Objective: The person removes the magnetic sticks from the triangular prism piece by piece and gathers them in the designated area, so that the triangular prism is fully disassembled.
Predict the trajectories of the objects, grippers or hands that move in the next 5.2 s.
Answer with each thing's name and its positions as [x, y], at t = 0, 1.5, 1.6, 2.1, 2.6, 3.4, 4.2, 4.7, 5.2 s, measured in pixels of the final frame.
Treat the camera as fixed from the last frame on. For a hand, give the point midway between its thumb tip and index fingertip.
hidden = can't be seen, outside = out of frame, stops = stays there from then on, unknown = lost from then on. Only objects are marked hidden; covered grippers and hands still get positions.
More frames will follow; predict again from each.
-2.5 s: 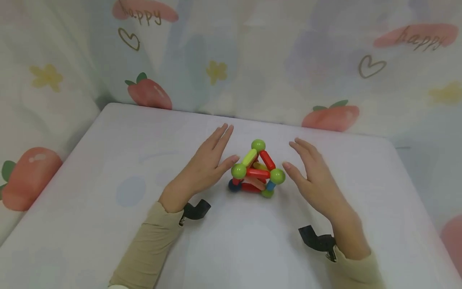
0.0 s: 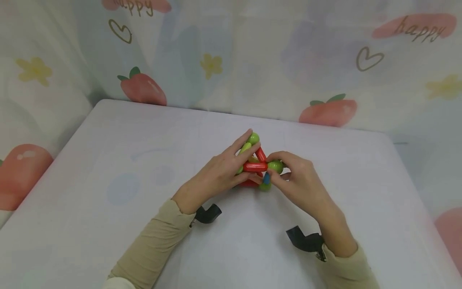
green magnetic ball: [275, 167] [294, 149] [294, 147] [300, 141] [296, 134] stops
right hand: [275, 168] [296, 150] [297, 148] [305, 143] [302, 135] [301, 131] [308, 131] [301, 136] [287, 158]

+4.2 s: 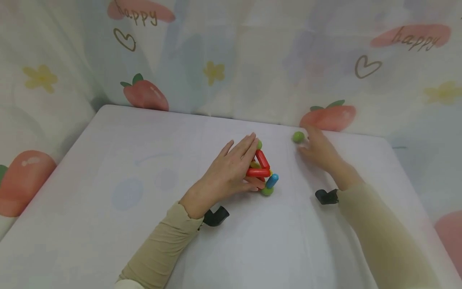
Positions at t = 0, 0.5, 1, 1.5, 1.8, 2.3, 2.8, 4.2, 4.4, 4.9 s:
short blue magnetic stick: [272, 181] [272, 181] [272, 181] [272, 181] [272, 179] [275, 177] [279, 172] [297, 163] [301, 161] [303, 154]
right hand: [308, 137] [302, 141] [288, 164] [280, 180] [278, 182] [279, 179] [283, 173] [302, 163] [307, 160] [308, 155]

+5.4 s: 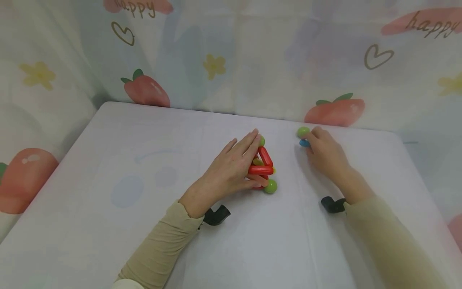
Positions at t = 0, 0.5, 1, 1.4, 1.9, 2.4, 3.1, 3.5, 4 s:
short blue magnetic stick: [305, 144] [300, 141] stops
right hand: [312, 144] [308, 141] [307, 139] [305, 141] [306, 140] [296, 156] [279, 166] [268, 171] [265, 173]

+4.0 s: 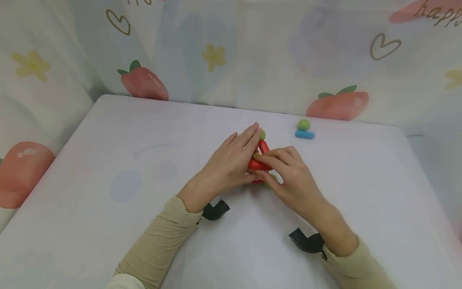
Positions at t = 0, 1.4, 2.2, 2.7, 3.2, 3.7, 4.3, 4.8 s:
short red magnetic stick: [260, 165] [273, 161] [295, 143] [301, 137] [306, 136] [303, 136] stops
right hand: [265, 168] [279, 162] [302, 144] [309, 140] stops

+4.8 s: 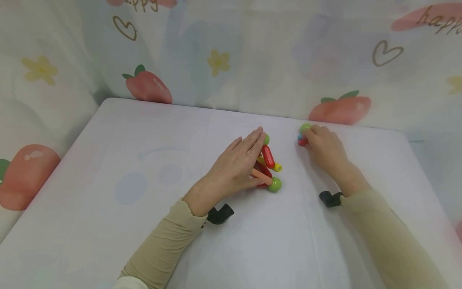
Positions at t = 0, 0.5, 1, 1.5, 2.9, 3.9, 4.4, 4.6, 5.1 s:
short red magnetic stick: [268, 157] [268, 157] [268, 157] [268, 155] [282, 146] [308, 144] stops
right hand: [314, 143] [305, 147] [289, 152] [274, 155] [285, 144] [313, 142] [314, 144] stops

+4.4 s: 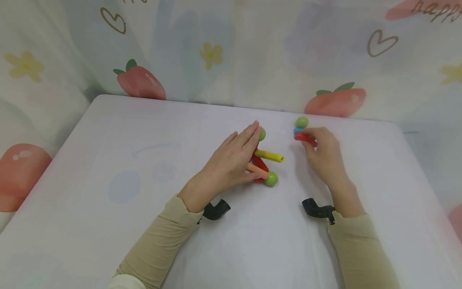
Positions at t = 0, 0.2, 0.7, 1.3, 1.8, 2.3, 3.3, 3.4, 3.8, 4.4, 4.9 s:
long yellow magnetic stick: [270, 156] [270, 156] [270, 156] [270, 156] [270, 156] [270, 156] [272, 156] [272, 156] [272, 157] [273, 155] [282, 149]
right hand: [310, 137] [309, 137] [308, 140] [307, 141] [306, 145] [292, 157] [273, 159] [272, 158] [271, 158] [271, 157] [281, 151]

